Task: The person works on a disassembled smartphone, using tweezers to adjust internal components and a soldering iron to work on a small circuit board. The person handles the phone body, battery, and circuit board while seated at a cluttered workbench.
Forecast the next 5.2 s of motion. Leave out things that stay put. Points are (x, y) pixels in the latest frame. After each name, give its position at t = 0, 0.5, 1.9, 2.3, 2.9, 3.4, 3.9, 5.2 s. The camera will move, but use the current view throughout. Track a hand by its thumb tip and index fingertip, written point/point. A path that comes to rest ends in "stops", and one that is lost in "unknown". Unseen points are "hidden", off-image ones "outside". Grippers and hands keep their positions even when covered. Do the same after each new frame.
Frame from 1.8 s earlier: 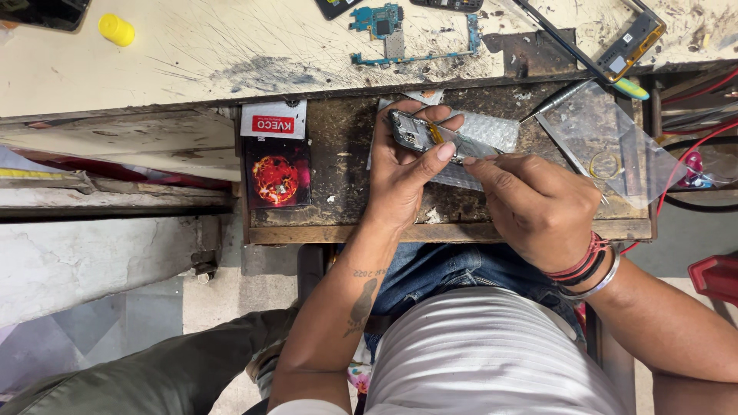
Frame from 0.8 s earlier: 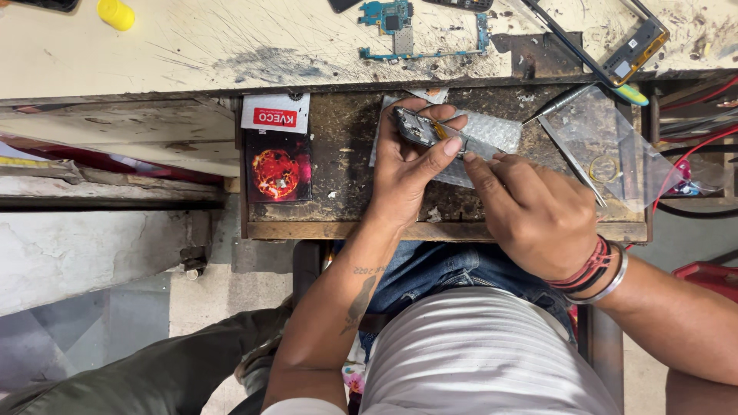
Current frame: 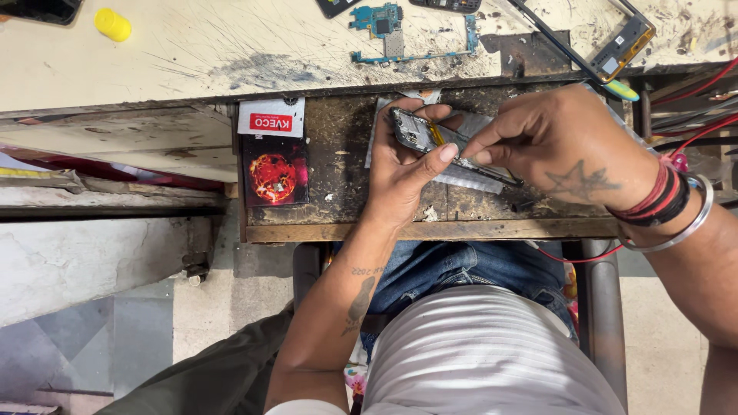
right hand: (479, 160)/(468, 148) (485, 156)/(474, 148) (478, 160)/(474, 148) (516, 128)/(517, 121) (465, 168)/(471, 141) (455, 164)/(462, 142) (457, 167)/(465, 151) (455, 10)/(453, 3)

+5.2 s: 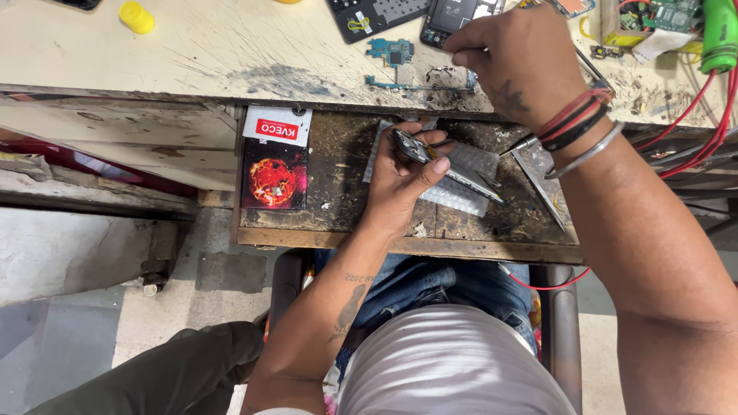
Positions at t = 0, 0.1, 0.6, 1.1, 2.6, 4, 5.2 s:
opened smartphone body with white battery: (447, 168) (448, 168) (452, 167) (447, 177) (431, 171) (429, 176) (418, 168)
left hand: (441, 167)/(419, 129) (440, 167)/(419, 129) (435, 166)/(420, 129) (428, 183)/(425, 125) (349, 258)/(344, 235) (311, 276)/(266, 266) (373, 213)/(368, 190)
right hand: (458, 56)/(457, 51) (467, 55)/(465, 47) (498, 222)/(510, 190) (483, 232)/(493, 204) (458, 199)/(451, 153) (547, 278)/(592, 277) (437, 218)/(455, 158)

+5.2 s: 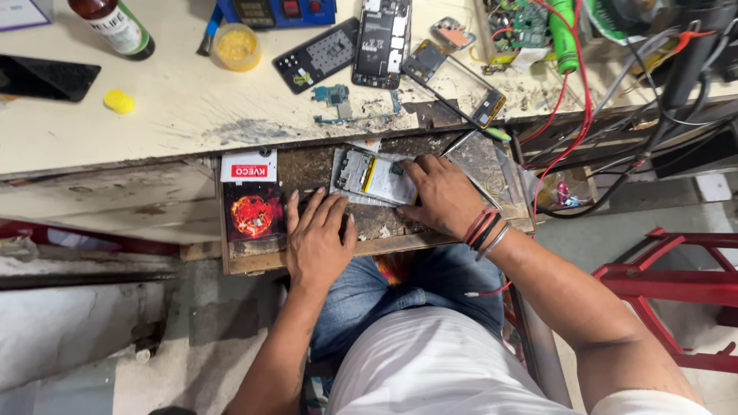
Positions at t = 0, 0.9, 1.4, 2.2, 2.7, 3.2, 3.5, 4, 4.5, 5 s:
opened smartphone body with white battery: (382, 179) outside outside (526, 4) stops
blue phone circuit board: (347, 106) (347, 106) (347, 106) (347, 106) (355, 103) (342, 128) (374, 189) (376, 192) (361, 194) (354, 197)
left hand: (349, 217)/(342, 200) (348, 211)/(346, 198) (353, 208)/(351, 195) (357, 207)/(354, 204) (364, 126)/(354, 84) (356, 130)/(359, 117) (373, 189)/(378, 176) (377, 195)/(372, 164) (368, 191)/(365, 158) (365, 198)/(363, 166)
right hand: (402, 213)/(406, 162) (501, 42)/outside (502, 4)/outside (428, 192)/(428, 178) (427, 195)/(427, 179) (430, 196)/(433, 179) (443, 186)/(446, 178) (447, 178)/(448, 174) (459, 172)/(459, 166) outside

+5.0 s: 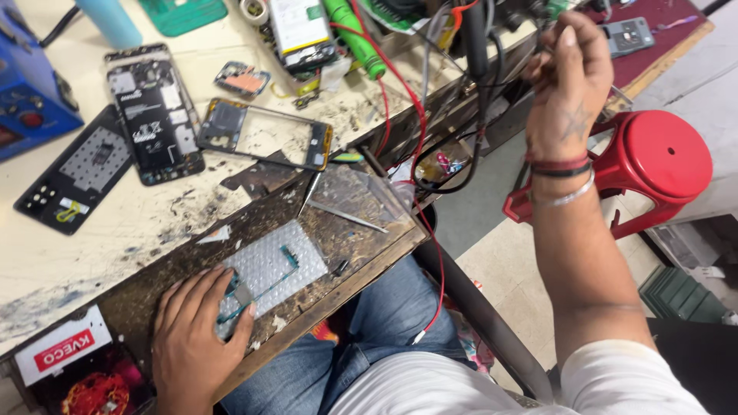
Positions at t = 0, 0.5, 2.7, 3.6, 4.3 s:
blue phone circuit board: (244, 290) (246, 289) (236, 274) (244, 279) (250, 275)
green-handled soldering iron: hidden hidden outside (610, 166) (457, 237)
left hand: (247, 305)/(225, 271) (254, 304)/(233, 272) (265, 287)/(248, 245) (272, 279)/(246, 244) (284, 275)/(252, 233)
right hand: (569, 32)/(567, 16) outside outside (596, 160)/(595, 165) (467, 245)/(453, 236)

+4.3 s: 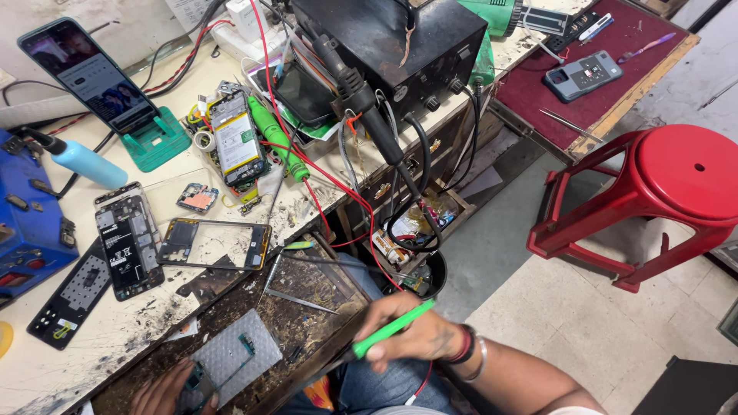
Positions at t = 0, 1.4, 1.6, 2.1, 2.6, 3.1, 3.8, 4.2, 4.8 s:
blue phone circuit board: (205, 379) (175, 391) (178, 391) (166, 395) (170, 392) (170, 399) (157, 396) (163, 395) (169, 392)
green-handled soldering iron: (367, 344) (272, 371) (272, 374) (248, 383) (234, 394) (230, 405) (227, 411) stops
left hand: (230, 380)/(201, 342) (187, 411)/(160, 367) (194, 413)/(161, 370) outside/(146, 365) outside/(154, 364) outside/(152, 369) (170, 410)/(138, 370) (173, 412)/(144, 370) (178, 409)/(152, 367)
right hand: (374, 353)/(364, 342) (272, 373)/(275, 368) (266, 377)/(281, 357) (241, 391)/(262, 367) (224, 401)/(250, 380) (222, 411)/(245, 390) (218, 414)/(241, 404) outside/(237, 403) outside/(230, 406)

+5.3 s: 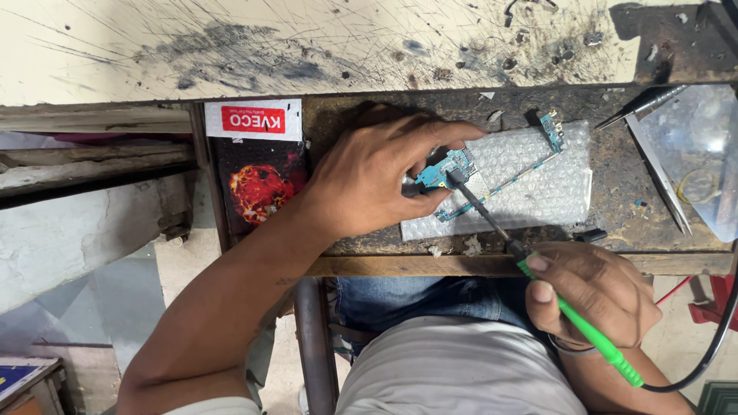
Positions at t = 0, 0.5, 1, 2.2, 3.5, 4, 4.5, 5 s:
blue phone circuit board: (467, 176) (468, 176) (468, 175) (469, 175) (471, 163) (476, 162) stops
left hand: (445, 198)/(480, 128) (445, 198)/(478, 130) (446, 198)/(480, 130) (447, 197)/(480, 131) (444, 186)/(475, 121) (447, 185)/(478, 120) stops
right hand: (533, 270)/(546, 261) (532, 270)/(542, 261) (530, 268)/(541, 261) (527, 264)/(536, 257) (524, 247)/(530, 237) (527, 246)/(537, 237) stops

